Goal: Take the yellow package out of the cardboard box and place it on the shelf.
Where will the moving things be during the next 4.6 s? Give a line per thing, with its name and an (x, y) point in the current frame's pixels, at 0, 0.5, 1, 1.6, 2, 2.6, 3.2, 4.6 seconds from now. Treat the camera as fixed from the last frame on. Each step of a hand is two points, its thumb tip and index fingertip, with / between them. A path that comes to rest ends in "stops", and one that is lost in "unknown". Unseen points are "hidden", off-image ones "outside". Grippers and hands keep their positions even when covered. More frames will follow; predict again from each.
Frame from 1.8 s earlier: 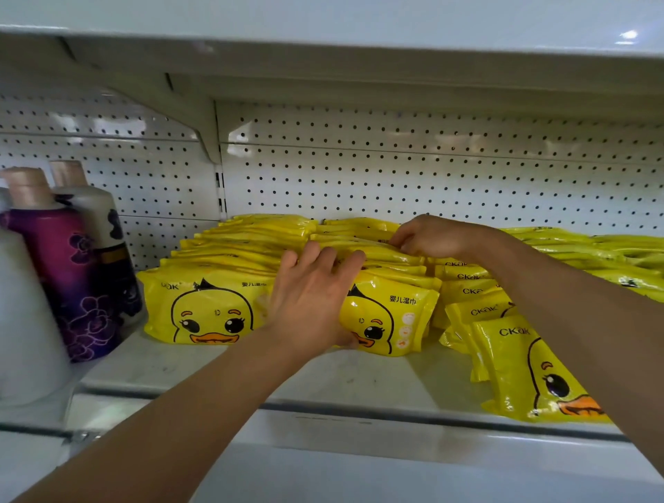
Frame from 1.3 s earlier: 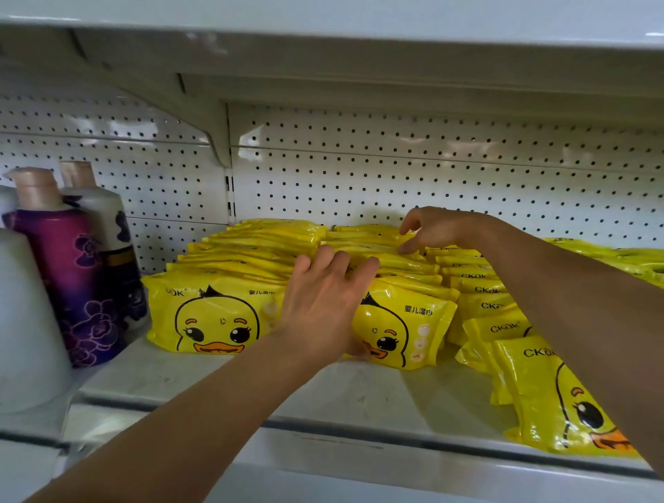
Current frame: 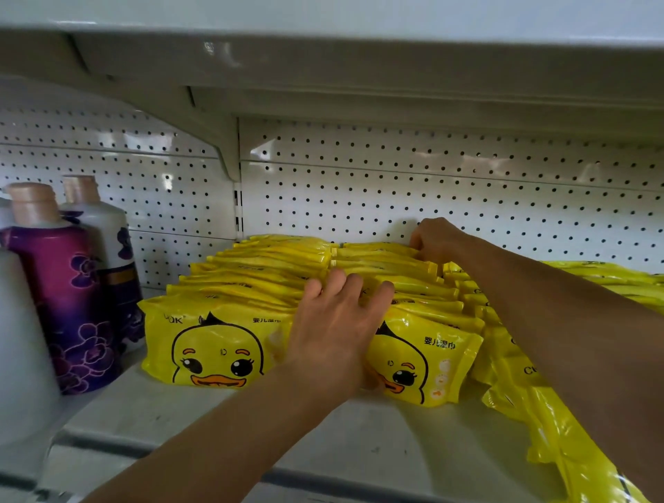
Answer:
row of yellow duck wipe packs: (399, 340) (397, 335) (400, 336) (396, 341) (396, 344) (390, 341) (391, 340) (368, 335)
left hand: (389, 364)/(396, 270) (383, 358)/(394, 269) (400, 412)/(397, 299) (376, 406)/(351, 291) (373, 407)/(362, 298) (352, 384)/(354, 273) (348, 372)/(349, 257) (234, 384)/(237, 267)
right hand: (418, 254)/(415, 252) (420, 235)/(417, 237) (430, 262)/(428, 264) (458, 273)/(445, 281) (437, 312)/(442, 306) (436, 381)/(418, 270) (433, 381)/(427, 263) (367, 384)/(370, 275)

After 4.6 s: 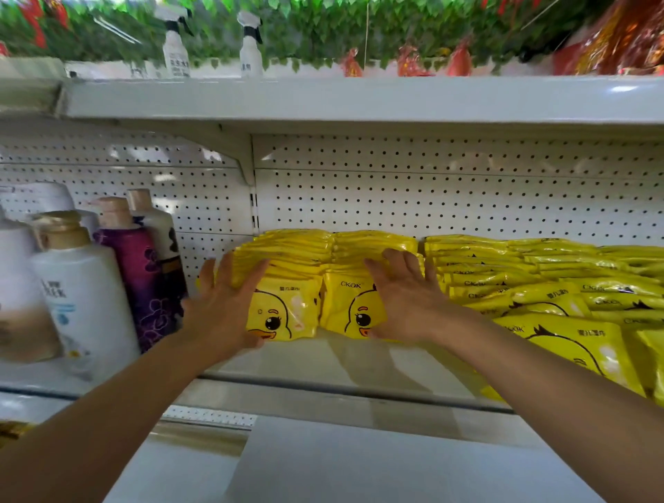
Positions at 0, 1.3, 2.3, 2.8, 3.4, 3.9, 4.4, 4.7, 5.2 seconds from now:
row of yellow duck wipe packs: (363, 296) (381, 300) stops
row of yellow duck wipe packs: (550, 340) (563, 350) (540, 335) (533, 335) (518, 318) (517, 318) (510, 318) (509, 321) (503, 321)
left hand: (268, 336)/(265, 252) (555, 373)/(495, 295) (534, 378)/(511, 289) (527, 374)/(511, 273) (499, 382)/(473, 292) (502, 387)/(475, 296) (515, 380)/(488, 285) (511, 379)/(489, 287) (506, 378)/(487, 286)
right hand: (364, 330)/(363, 253) (611, 409)/(574, 303) (566, 371)/(537, 277) (560, 374)/(539, 295) (538, 349)/(528, 273) (545, 336)/(515, 262) (515, 264)/(496, 250) (536, 239)/(509, 232) (508, 244)/(491, 237)

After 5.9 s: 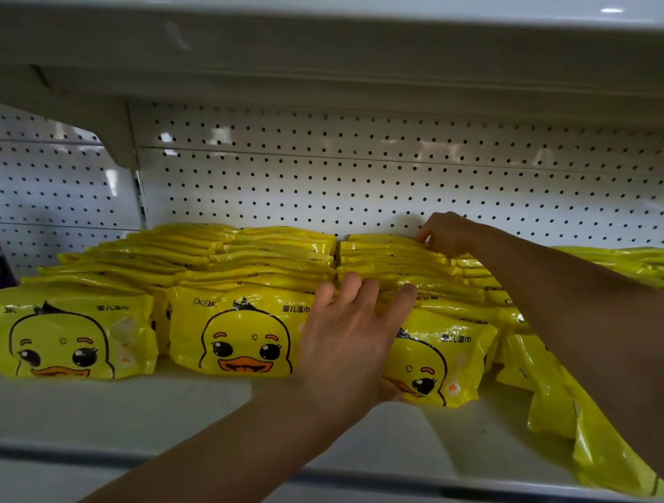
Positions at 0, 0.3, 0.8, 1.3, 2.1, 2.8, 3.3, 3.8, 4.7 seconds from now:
row of yellow duck wipe packs: (417, 340) (418, 342) (415, 339) (417, 337) (400, 343) (417, 347) (414, 344) (409, 332) (414, 338)
left hand: (408, 421)/(389, 300) (404, 422)/(390, 301) (402, 421)/(388, 302) (409, 429)/(403, 305) (366, 397)/(346, 308) (326, 396)/(370, 321) (395, 393)/(399, 289) (377, 388)/(388, 280) (401, 363)/(369, 255)
right hand: (431, 241)/(413, 243) (431, 243)/(416, 251) (431, 230)/(415, 219) (455, 276)/(420, 258) (471, 350)/(491, 351) (497, 336)/(525, 344) (449, 403)/(456, 283) (434, 371)/(450, 292) (459, 376)/(456, 254)

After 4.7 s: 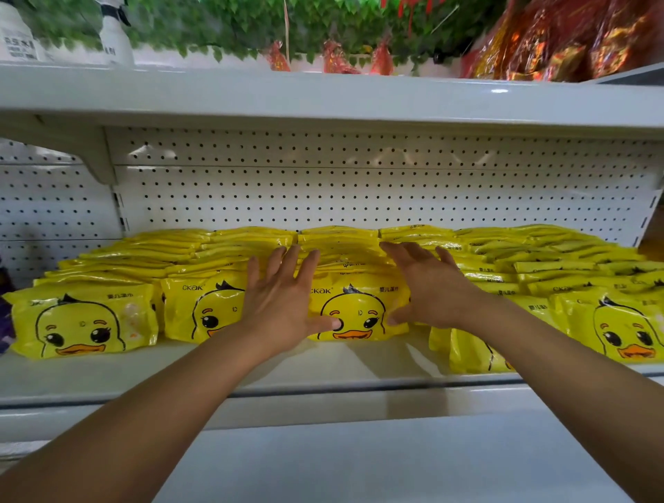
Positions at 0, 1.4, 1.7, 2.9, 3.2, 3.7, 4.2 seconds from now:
row of yellow duck wipe packs: (503, 327) (499, 327) (492, 322) (476, 307) (465, 310) (461, 310) (458, 311)
left hand: (343, 315)/(317, 241) (498, 363)/(477, 279) (482, 355)/(463, 277) (476, 328)/(454, 247) (476, 330)/(453, 254) (474, 327)/(443, 262) (466, 328)/(442, 257)
right hand: (383, 320)/(378, 236) (521, 363)/(502, 288) (510, 346)/(497, 285) (497, 304)/(475, 251) (477, 258)/(459, 244) (478, 240)/(462, 236) (460, 244)/(457, 248)

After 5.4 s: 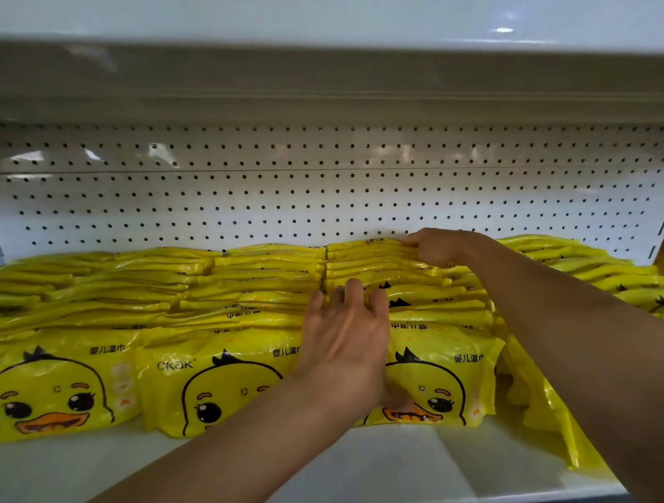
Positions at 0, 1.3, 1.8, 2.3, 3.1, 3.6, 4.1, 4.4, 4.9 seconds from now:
row of yellow duck wipe packs: (413, 361) (406, 350) (409, 351) (402, 352) (402, 352) (401, 355) (405, 353) stops
left hand: (411, 391)/(377, 289) (374, 407)/(357, 287) (402, 395)/(378, 281) (414, 380)/(377, 269) (410, 319)/(365, 270) (328, 274)/(333, 272) (375, 415)/(379, 322) (386, 397)/(392, 290) (387, 389)/(371, 280)
right hand: (423, 250)/(401, 244) (446, 392)/(428, 279) (450, 395)/(436, 279) (441, 398)/(424, 270) (432, 268)/(420, 252) (423, 273)/(419, 274) (448, 396)/(422, 296) (442, 396)/(419, 281) (445, 389)/(439, 281)

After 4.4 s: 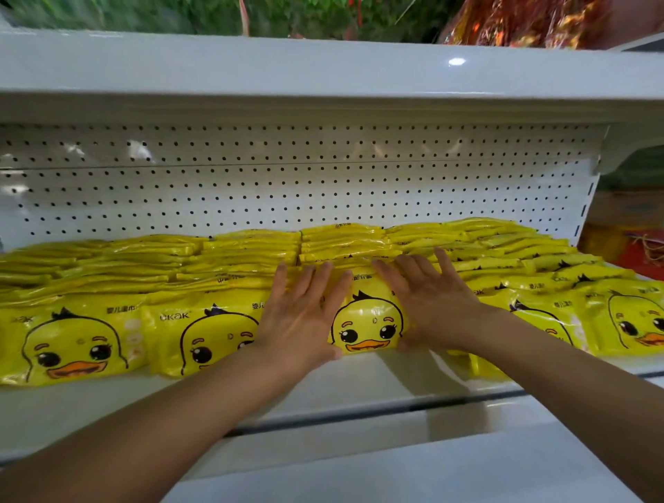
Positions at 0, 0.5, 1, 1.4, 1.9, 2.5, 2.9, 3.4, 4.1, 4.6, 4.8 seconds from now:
row of yellow duck wipe packs: (524, 318) (524, 318) (524, 318) (524, 318) (524, 318) (524, 318) (522, 323) (498, 309) (486, 305) (486, 302) (475, 304)
left hand: (346, 341)/(349, 257) (347, 334)/(333, 251) (349, 339)/(335, 249) (411, 377)/(399, 273) (468, 412)/(444, 304) (559, 397)/(511, 299) (532, 362)/(503, 283) (488, 343)/(489, 267) (503, 338)/(482, 256) (509, 330)/(482, 242) (503, 358)/(463, 281)
right hand: (391, 340)/(372, 251) (391, 332)/(388, 251) (402, 322)/(406, 245) (500, 363)/(506, 273) (589, 427)/(596, 322) (617, 381)/(590, 287) (572, 360)/(553, 274) (530, 344)/(524, 265) (533, 339)/(515, 265) (513, 252)/(498, 232) (499, 256)/(473, 248)

